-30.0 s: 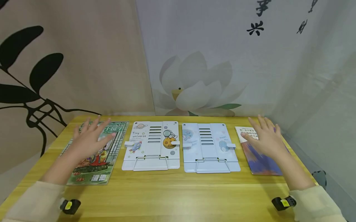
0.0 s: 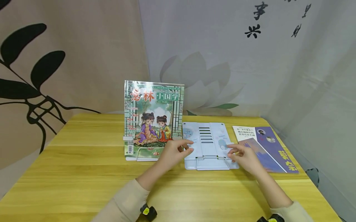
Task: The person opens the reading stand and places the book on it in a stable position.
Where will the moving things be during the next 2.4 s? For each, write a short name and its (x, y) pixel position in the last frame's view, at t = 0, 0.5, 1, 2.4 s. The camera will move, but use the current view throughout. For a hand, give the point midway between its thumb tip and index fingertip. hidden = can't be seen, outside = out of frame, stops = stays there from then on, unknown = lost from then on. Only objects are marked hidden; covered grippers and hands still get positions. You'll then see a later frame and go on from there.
left hand: (190, 146) (196, 159) (195, 162) (201, 166)
right hand: (223, 151) (222, 160) (222, 161) (228, 165)

